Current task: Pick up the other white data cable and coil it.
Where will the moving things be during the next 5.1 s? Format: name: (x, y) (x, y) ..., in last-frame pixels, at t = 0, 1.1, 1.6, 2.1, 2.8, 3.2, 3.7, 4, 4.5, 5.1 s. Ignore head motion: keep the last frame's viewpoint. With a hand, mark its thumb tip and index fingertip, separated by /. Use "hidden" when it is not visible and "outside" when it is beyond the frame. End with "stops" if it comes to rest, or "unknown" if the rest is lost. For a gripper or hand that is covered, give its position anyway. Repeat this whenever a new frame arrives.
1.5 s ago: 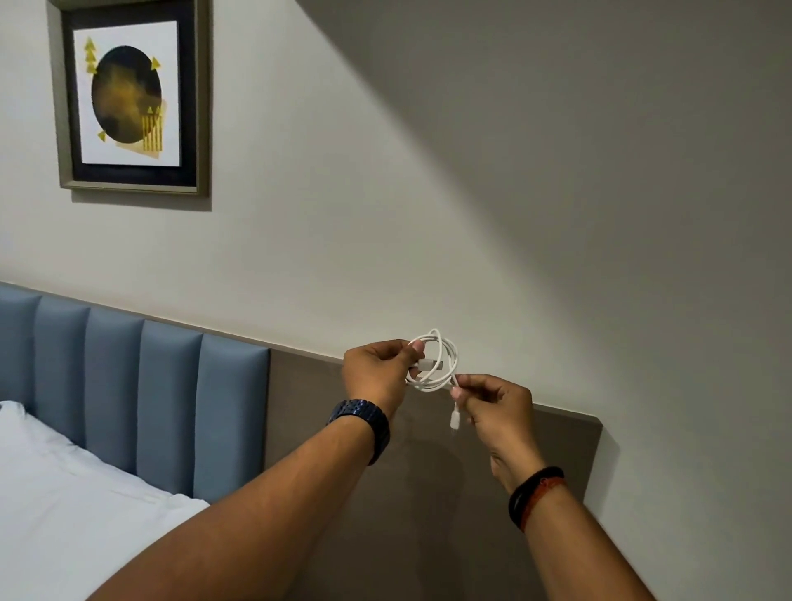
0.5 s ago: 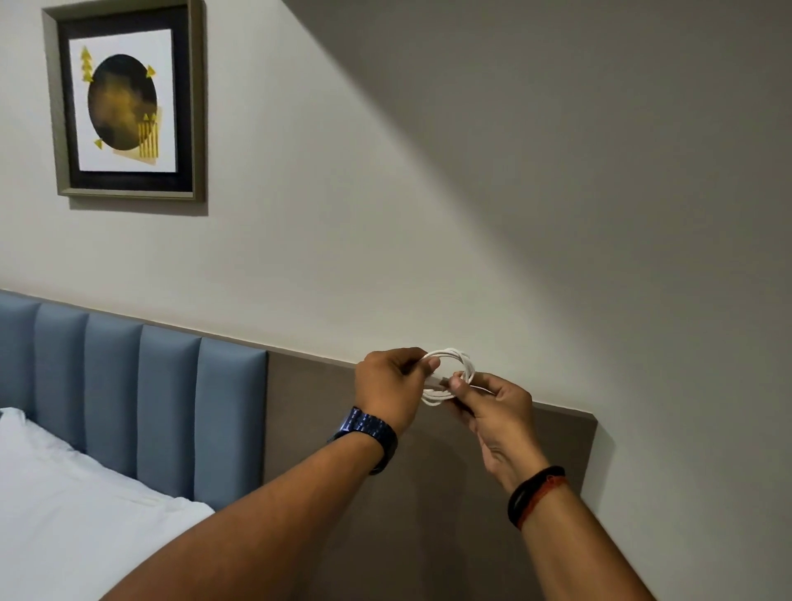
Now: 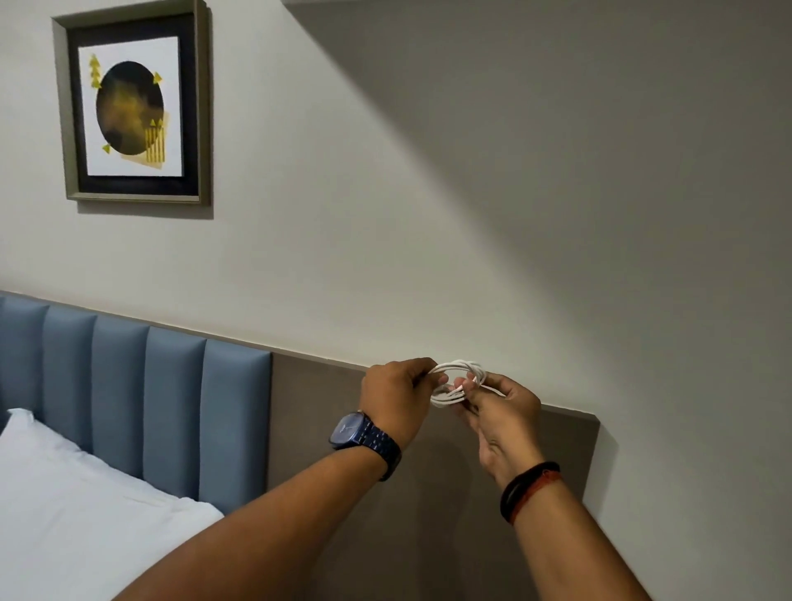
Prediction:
coiled white data cable: (455, 382) (448, 396) (447, 395) (459, 404) (458, 413) (453, 408) (450, 408) (454, 402) (444, 398) (435, 411)
left hand: (441, 369)/(435, 384) (432, 383)/(417, 401) (429, 379)/(419, 395) (441, 393)/(437, 400) (434, 413)/(434, 419) (428, 399)/(437, 400) (425, 397)/(431, 401) (430, 404)/(434, 403) (419, 395)/(423, 404) (412, 404)/(414, 408)
right hand: (460, 383)/(466, 375) (449, 396)/(450, 386) (450, 392)/(449, 392) (471, 403)/(470, 399) (463, 413)/(471, 397) (456, 411)/(458, 402) (456, 411)/(464, 404) (460, 397)/(472, 390) (447, 396)/(449, 389) (438, 438)/(440, 413)

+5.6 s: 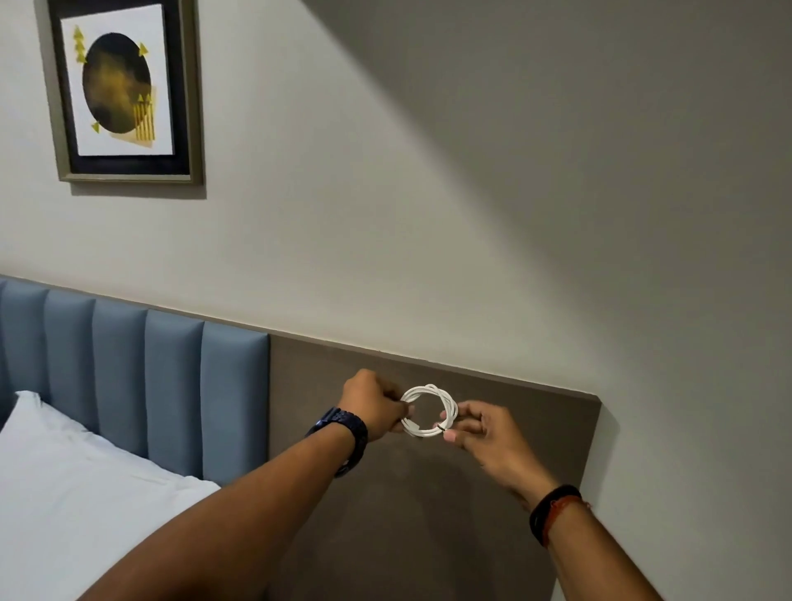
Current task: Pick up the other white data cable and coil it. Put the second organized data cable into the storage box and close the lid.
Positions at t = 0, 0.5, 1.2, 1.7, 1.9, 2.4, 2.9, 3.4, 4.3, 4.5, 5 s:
coiled white data cable: (428, 410) (467, 466) outside outside outside outside outside stops
left hand: (408, 412)/(408, 411) (449, 466)/(448, 466) outside outside outside outside outside outside outside outside outside
right hand: (442, 436)/(437, 421) (479, 492)/(474, 476) outside outside outside outside outside outside outside outside outside

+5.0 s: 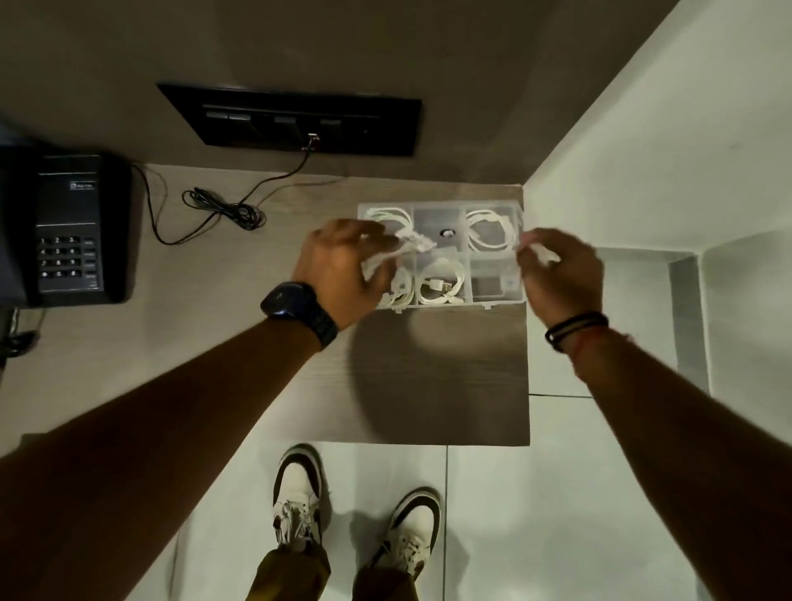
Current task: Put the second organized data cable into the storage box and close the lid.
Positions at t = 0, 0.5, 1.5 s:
clear plastic storage box lid: (442, 240) (441, 257) (439, 259)
left hand: (397, 255)/(396, 239) (402, 318)/(396, 276) (401, 316)/(392, 240)
right hand: (524, 248)/(518, 242) (483, 317)/(479, 285) (491, 297)/(510, 239)

